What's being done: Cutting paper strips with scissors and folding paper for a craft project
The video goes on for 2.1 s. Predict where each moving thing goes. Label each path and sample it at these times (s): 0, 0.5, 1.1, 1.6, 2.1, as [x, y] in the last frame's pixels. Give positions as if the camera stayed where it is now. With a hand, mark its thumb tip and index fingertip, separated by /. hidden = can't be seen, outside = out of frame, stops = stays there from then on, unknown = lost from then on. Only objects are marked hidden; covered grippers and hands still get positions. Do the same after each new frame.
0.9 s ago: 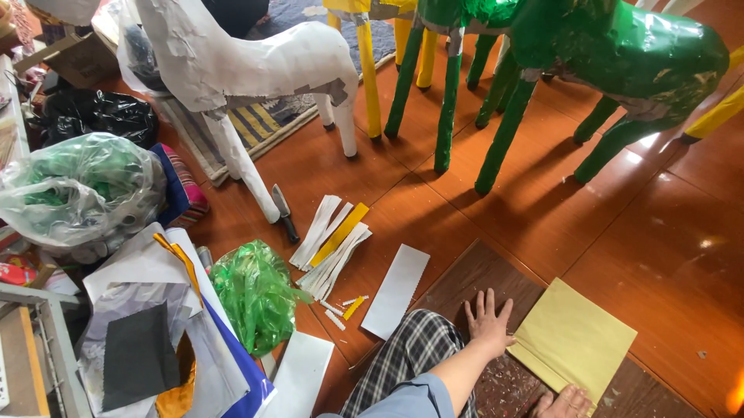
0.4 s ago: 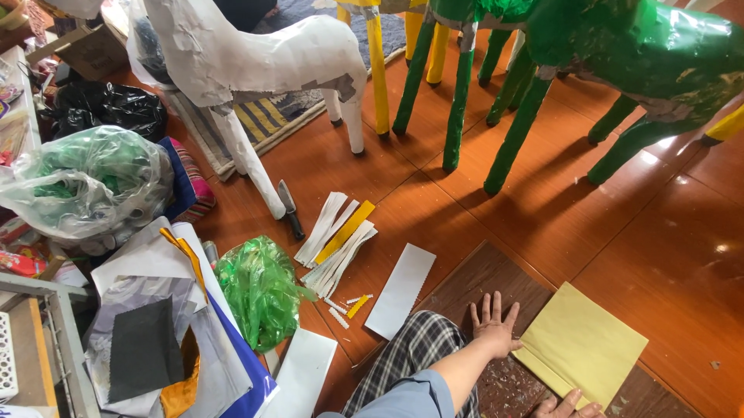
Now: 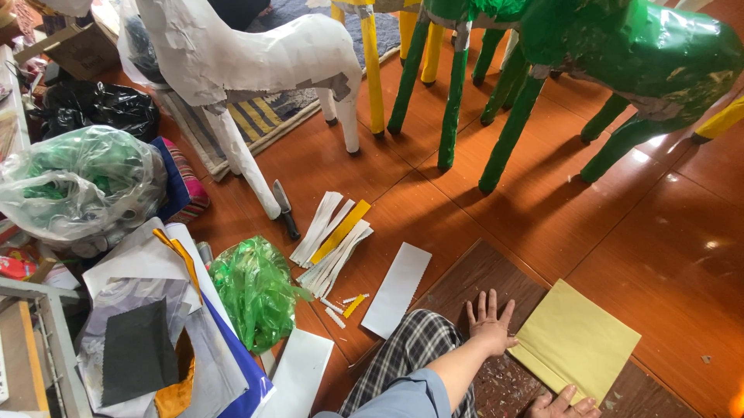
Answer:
stack of yellow paper: [575, 345] [575, 345] [575, 345] [578, 339] [590, 358]
left hand: [518, 341]/[512, 299] [519, 340]/[513, 299] [519, 339]/[513, 298] [507, 335]/[518, 307] [524, 375]/[519, 361]
right hand: [551, 394]/[577, 385] [556, 392]/[577, 382] [555, 392]/[579, 381] [575, 398]/[575, 388] [555, 401]/[562, 396]

